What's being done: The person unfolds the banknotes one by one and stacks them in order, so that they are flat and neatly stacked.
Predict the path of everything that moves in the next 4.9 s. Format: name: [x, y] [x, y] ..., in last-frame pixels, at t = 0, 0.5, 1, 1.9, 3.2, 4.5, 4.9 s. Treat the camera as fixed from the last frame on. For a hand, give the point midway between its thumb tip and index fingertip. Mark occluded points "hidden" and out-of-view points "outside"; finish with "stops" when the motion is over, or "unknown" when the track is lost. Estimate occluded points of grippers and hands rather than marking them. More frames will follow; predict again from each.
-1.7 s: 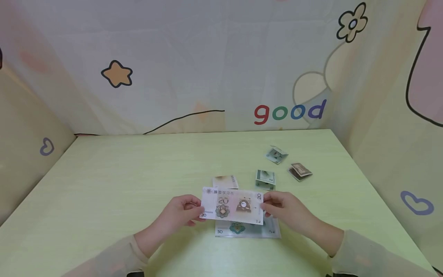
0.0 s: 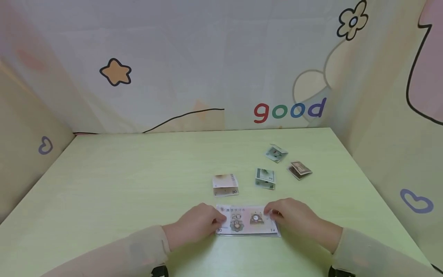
pink 20 banknote: [225, 185] [225, 185] [225, 185] [229, 184] [224, 177] [230, 196] [236, 202]
left hand: [226, 217] [225, 219] [223, 222] [227, 184] [206, 172] [209, 192] [214, 196]
right hand: [268, 212] [271, 218] [257, 223] [256, 223] [256, 223] [257, 212] [261, 188]

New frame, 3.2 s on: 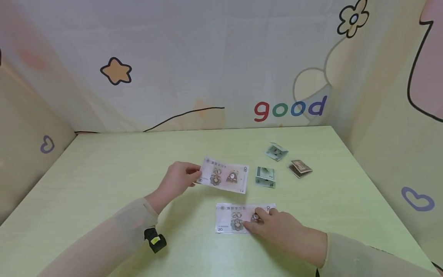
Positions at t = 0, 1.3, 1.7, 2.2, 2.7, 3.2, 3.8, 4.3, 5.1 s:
pink 20 banknote: [224, 175] [230, 194] [235, 200] [240, 203] [244, 207] [246, 214] [248, 218] stops
left hand: [207, 170] [209, 190] [215, 194] [217, 198] [221, 203] [223, 211] [226, 216] [223, 217] [245, 235]
right hand: [256, 221] [257, 211] [261, 186] [263, 190] [268, 200] [269, 204] [269, 209] [267, 211] [269, 213]

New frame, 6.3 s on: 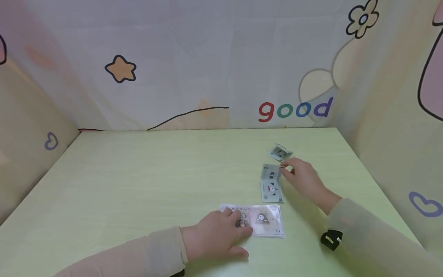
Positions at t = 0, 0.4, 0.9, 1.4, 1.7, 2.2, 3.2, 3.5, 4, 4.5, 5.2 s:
green 2 banknote: [271, 182] [275, 179] [263, 208] [255, 198] [252, 196] [252, 202] [253, 221] stops
left hand: [249, 235] [251, 222] [245, 181] [234, 183] [228, 187] [228, 197] [230, 216] [231, 216] [232, 215] [231, 217] [251, 237]
right hand: [278, 168] [281, 161] [256, 180] [261, 186] [268, 187] [269, 188] [270, 212] [270, 214] [272, 219] stops

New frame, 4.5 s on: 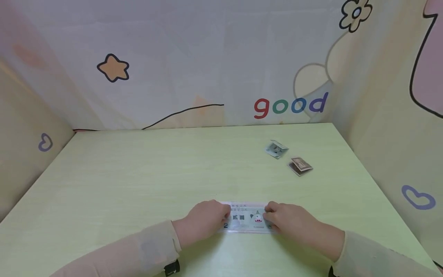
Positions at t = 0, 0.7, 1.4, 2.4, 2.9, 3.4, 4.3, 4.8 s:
green 2 banknote: [277, 149] [277, 149] [277, 149] [274, 150] [269, 151] [270, 166] [257, 206] [251, 205]
left hand: [227, 214] [247, 234] [248, 239] [245, 237] [249, 233] [250, 225] [241, 179] [235, 181]
right hand: [268, 219] [268, 219] [278, 161] [279, 146] [281, 139] [279, 147] [249, 175] [248, 186]

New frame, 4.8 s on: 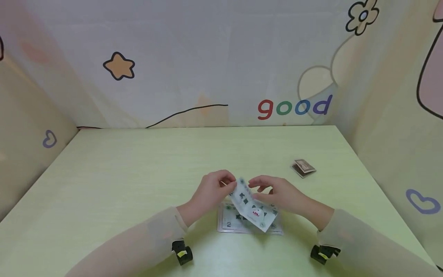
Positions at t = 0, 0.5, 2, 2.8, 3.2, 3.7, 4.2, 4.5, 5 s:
green 2 banknote: [253, 205] [253, 199] [251, 218] stops
left hand: [238, 181] [230, 185] [231, 210] [231, 211] [233, 225] stops
right hand: [251, 187] [269, 190] [267, 207] [268, 212] [270, 218] [277, 210] [303, 167] stops

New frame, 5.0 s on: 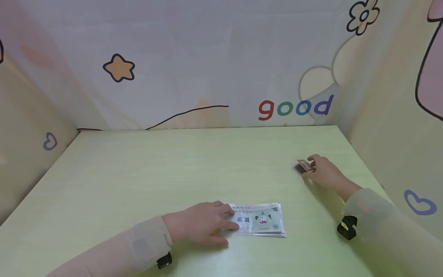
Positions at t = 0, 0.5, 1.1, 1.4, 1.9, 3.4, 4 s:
small brown banknote: [304, 168] [306, 169] [290, 174] [279, 183] [263, 202] [253, 205] [254, 217]
left hand: [235, 229] [235, 227] [237, 223] [238, 203] [244, 186] [235, 195] [236, 207]
right hand: [303, 165] [305, 161] [289, 162] [277, 168] [258, 184] [268, 196] [265, 210]

